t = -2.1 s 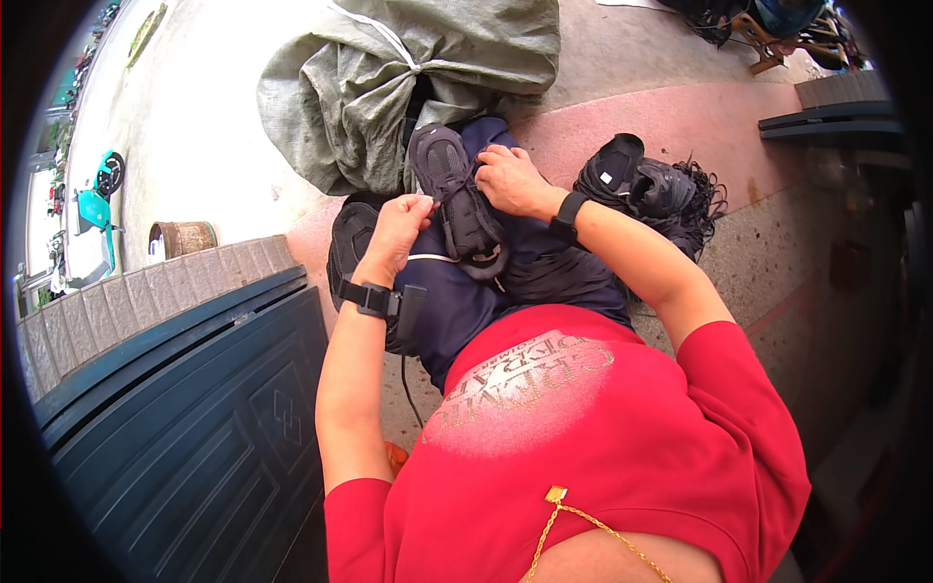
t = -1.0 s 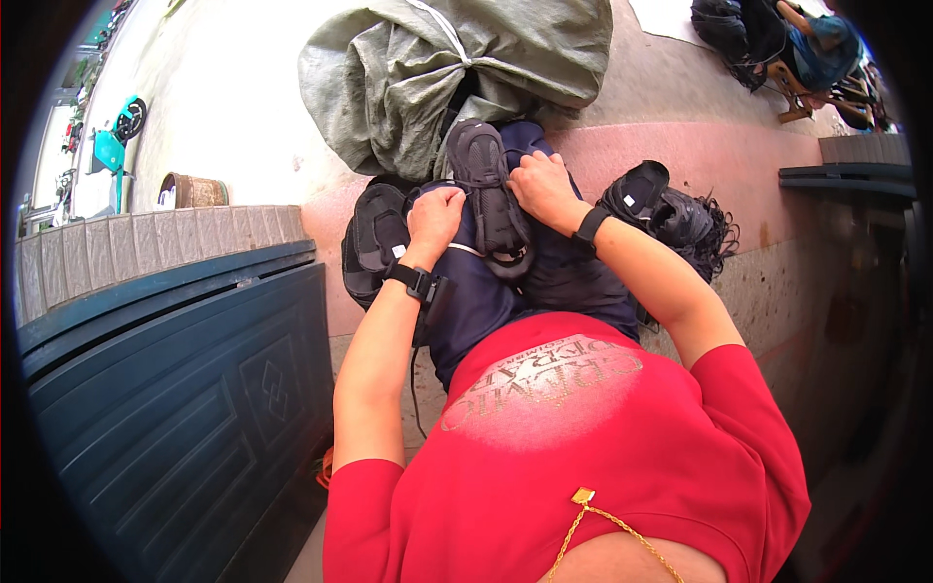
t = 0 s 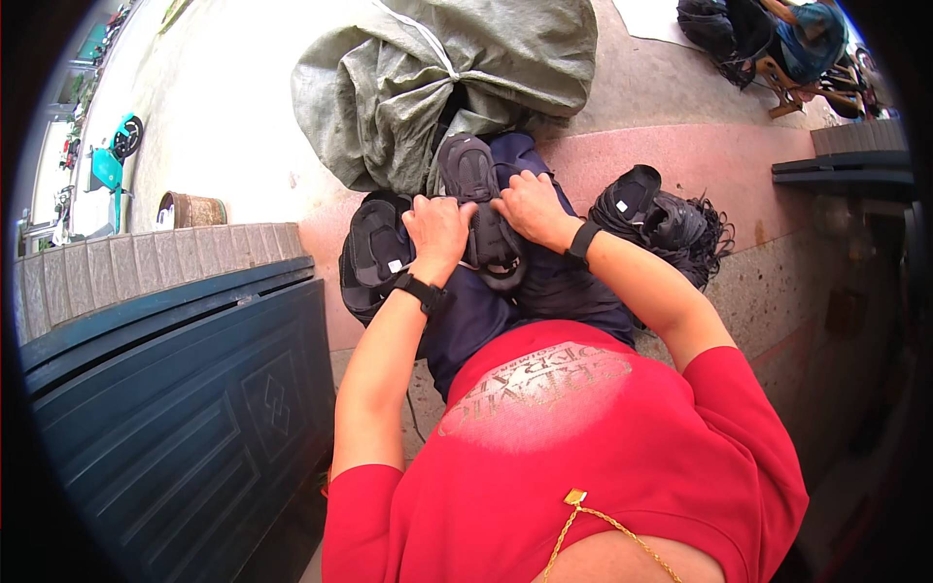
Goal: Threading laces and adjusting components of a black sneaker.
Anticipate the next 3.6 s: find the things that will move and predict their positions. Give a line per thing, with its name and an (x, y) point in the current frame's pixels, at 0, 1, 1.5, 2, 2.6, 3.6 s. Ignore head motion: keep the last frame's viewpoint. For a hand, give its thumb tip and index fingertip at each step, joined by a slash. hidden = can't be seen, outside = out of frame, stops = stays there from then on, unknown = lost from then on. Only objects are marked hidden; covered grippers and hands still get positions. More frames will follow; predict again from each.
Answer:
black shoelace: (480, 198) (491, 184) (503, 172) (569, 179) (464, 200) (550, 147)
left hand: (472, 210)/(452, 209) (502, 168)/(495, 138) (500, 155)/(479, 140) (455, 199)/(449, 191) (466, 211)/(464, 200) (469, 181)/(466, 170)
right hand: (501, 208)/(512, 204) (500, 206)/(499, 201) (538, 156)/(537, 150) (854, 81)/(841, 76) (473, 206)/(477, 201) unknown

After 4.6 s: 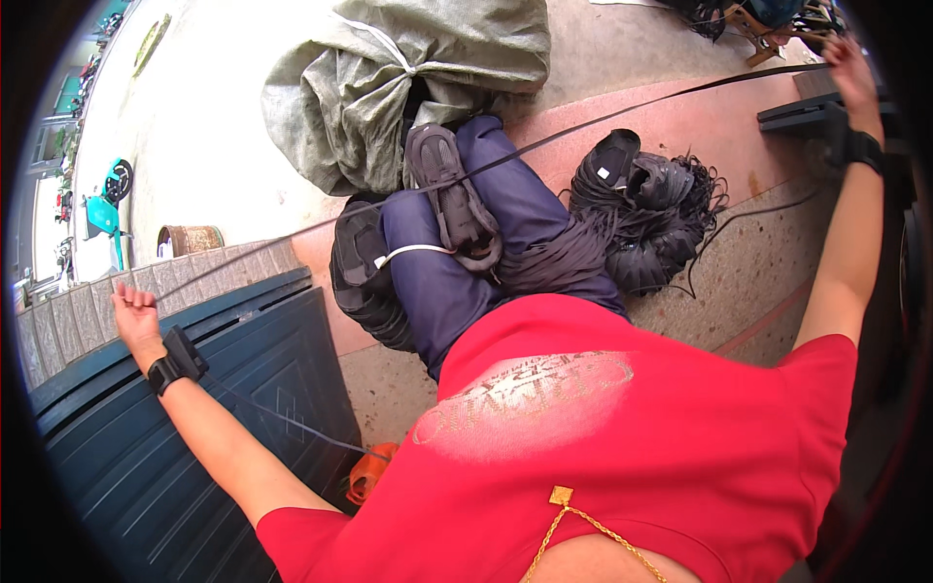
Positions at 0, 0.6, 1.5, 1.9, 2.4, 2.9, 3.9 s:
black shoelace: (464, 178) (446, 191) (443, 188) (442, 185) (442, 183) (455, 179) (449, 178)
left hand: (114, 283)/(120, 278) (426, 214)/(427, 206) (421, 204)/(416, 209) (425, 197)/(419, 201) (442, 213)/(428, 210) (452, 186)/(445, 179) (425, 192)/(427, 176)

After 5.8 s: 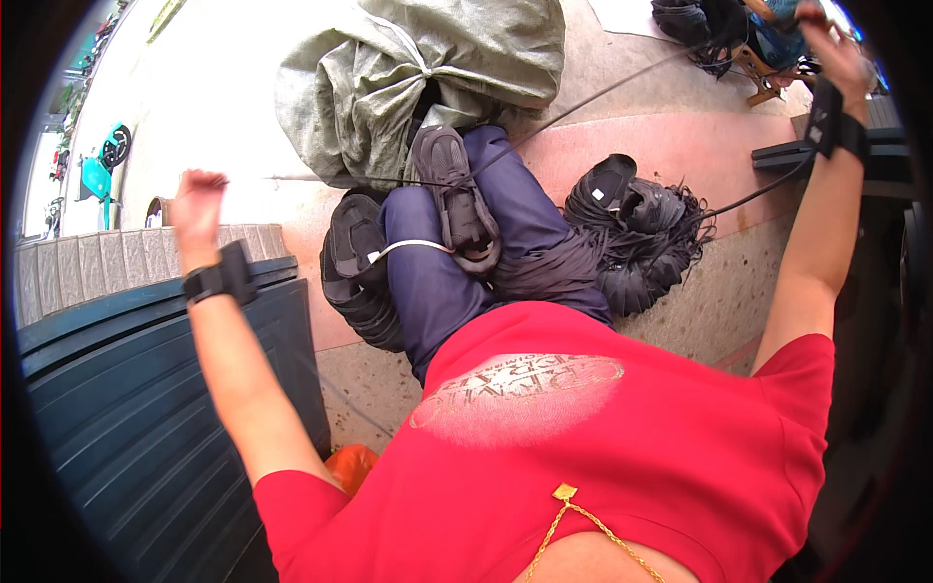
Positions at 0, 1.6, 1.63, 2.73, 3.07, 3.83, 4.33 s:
black shoelace: (455, 182) (445, 200) (445, 198) (445, 191) (455, 191) (471, 160) (483, 196)
left hand: (194, 168)/(197, 176) (418, 226)/(417, 222) (420, 225)/(420, 223) (438, 222)/(424, 221) (442, 190)/(436, 178) (454, 168)/(440, 158) (421, 187)/(420, 186)

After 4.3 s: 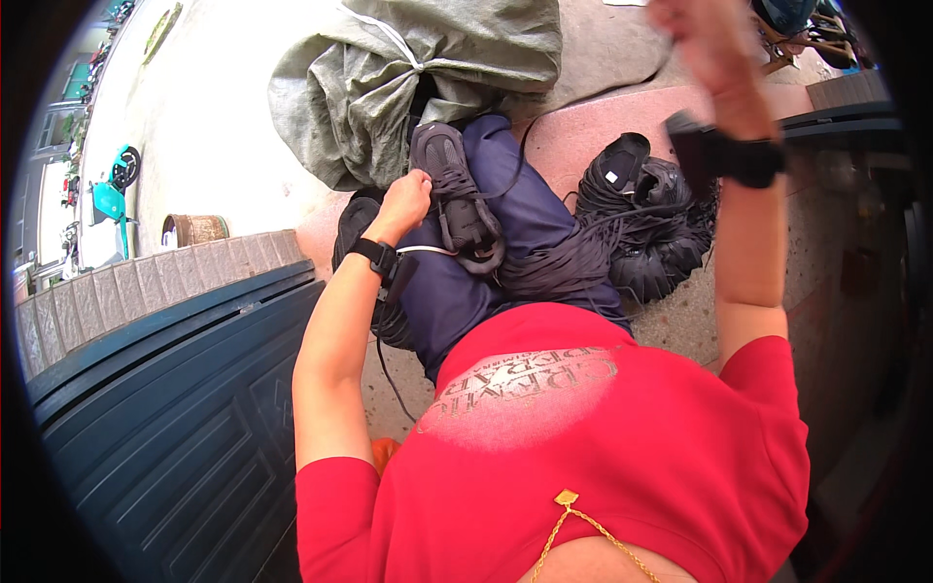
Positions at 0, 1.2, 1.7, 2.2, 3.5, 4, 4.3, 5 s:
black sneaker: (458, 197) (439, 212) (457, 202) (462, 199) (458, 197) stops
black shoelace: (488, 192) (447, 187) (490, 159) (484, 196) (472, 194) stops
left hand: (432, 177)/(432, 175) (395, 202)/(392, 197) (436, 171)/(437, 177) (293, 130)/(293, 169) (446, 208)/(443, 208) stops
right hand: outside (459, 99)/(459, 125) unknown

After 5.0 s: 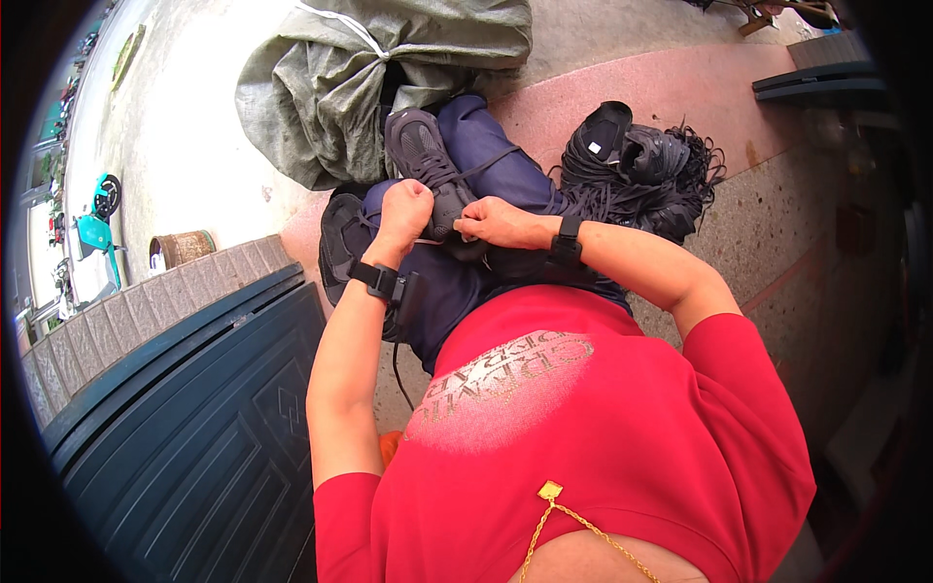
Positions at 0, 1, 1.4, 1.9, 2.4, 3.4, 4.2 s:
black shoelace: (449, 175) (439, 173) (452, 171) (433, 174) (432, 175) (428, 178) (440, 178)
left hand: (425, 194)/(425, 198) (440, 187)/(445, 189) (446, 197)/(431, 175) (439, 207)/(428, 219) (441, 207)/(436, 212) (400, 199)/(401, 189) (244, 230)/(248, 219)
right hand: (456, 227)/(466, 238) (451, 183)/(448, 171) (469, 164)/(469, 154) (458, 182)/(457, 184) (450, 183)/(450, 180) (445, 201)/(433, 190) (611, 95)/(601, 91)

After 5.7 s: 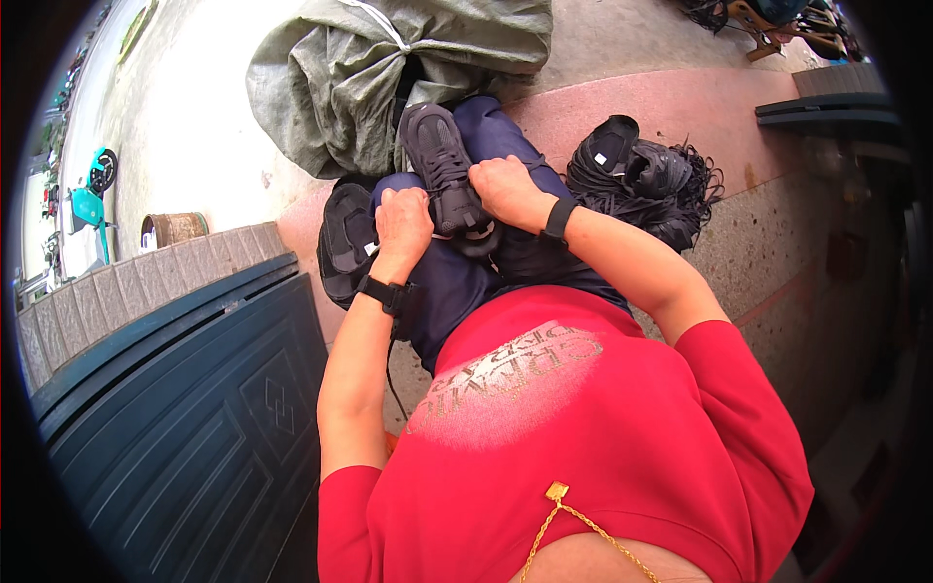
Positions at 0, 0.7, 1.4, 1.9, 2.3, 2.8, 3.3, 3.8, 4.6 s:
black shoelace: (446, 171) (449, 170) (482, 169) (480, 157) (500, 143) (459, 174) (447, 168) (463, 135) (454, 174)
left hand: (425, 199)/(421, 200) (441, 202)/(425, 199) (475, 158)/(483, 133) (469, 157)/(467, 142) (480, 146)/(463, 131) (417, 188)/(420, 176) (404, 200)/(402, 202) (423, 186)/(421, 181) (269, 141)/(280, 142)
right hand: (483, 186)/(481, 182) (479, 198)/(490, 191) (490, 187)/(486, 183) (482, 193)/(477, 187) (597, 11)/(575, 41) (582, 18)/(593, 47) (451, 202)/(452, 197) unknown

